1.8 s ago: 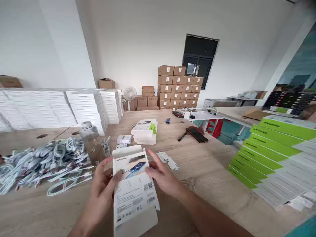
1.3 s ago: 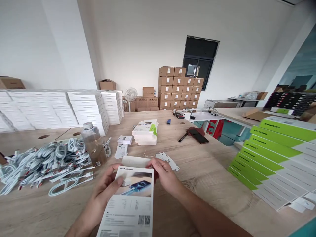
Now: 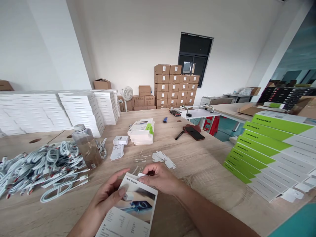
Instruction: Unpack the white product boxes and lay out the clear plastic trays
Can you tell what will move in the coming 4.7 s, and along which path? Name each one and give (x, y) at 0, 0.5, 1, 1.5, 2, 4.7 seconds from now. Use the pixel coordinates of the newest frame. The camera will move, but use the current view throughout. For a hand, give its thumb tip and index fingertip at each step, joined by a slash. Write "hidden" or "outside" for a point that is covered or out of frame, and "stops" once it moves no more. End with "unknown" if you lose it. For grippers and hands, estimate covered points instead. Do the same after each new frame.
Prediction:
white product box with cable picture: (131, 209) (119, 206) (129, 212) (128, 212) (126, 206) (114, 177)
plastic tray with charger and cable: hidden hidden hidden hidden outside (89, 160)
left hand: (126, 184)/(127, 169) (116, 176)/(116, 168) (124, 192)/(127, 179) (122, 190)/(123, 187) (116, 193)/(118, 186) (106, 176)/(109, 169)
right hand: (139, 180)/(142, 181) (137, 182)/(127, 174) (135, 183)/(138, 186) (130, 161)/(129, 162) (111, 159)/(114, 160) (102, 167)/(104, 134)

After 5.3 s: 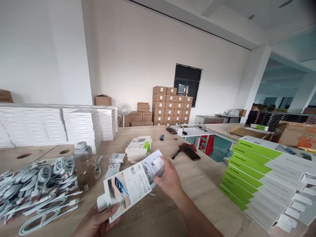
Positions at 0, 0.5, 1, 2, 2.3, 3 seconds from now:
white product box with cable picture: (129, 188) (129, 186) (127, 212) (126, 229) (125, 231) (117, 232)
left hand: (119, 202)/(117, 187) (113, 198)/(121, 187) (118, 199)/(111, 180) (118, 206)/(123, 203) (119, 206)/(121, 196) (113, 199)/(116, 194)
right hand: (157, 175)/(160, 157) (149, 173)/(156, 159) (141, 184)/(139, 173) (138, 189)/(139, 195) (132, 203)/(134, 204) (136, 192)/(132, 197)

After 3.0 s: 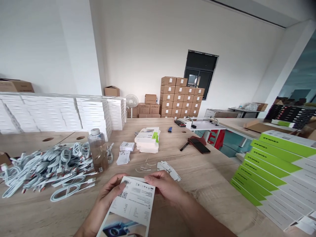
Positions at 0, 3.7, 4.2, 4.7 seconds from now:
left hand: (126, 181)/(128, 177) (122, 200)/(128, 191) (121, 195)/(126, 188) (118, 193)/(124, 185)
right hand: (146, 177)/(142, 182) (140, 186)/(148, 189) unknown

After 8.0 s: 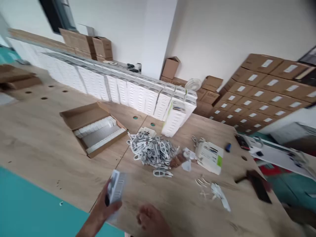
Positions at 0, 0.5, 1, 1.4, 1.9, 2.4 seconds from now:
empty clear plastic tray: hidden (169, 203) (181, 214) (167, 216) stops
empty clear plastic tray: hidden hidden hidden (204, 220) (190, 220) (194, 225)
empty clear plastic tray: hidden hidden hidden hidden (218, 229) (183, 199)
stack of clear plastic trays: hidden (176, 207) (195, 220) (211, 225) (228, 234) (234, 234)

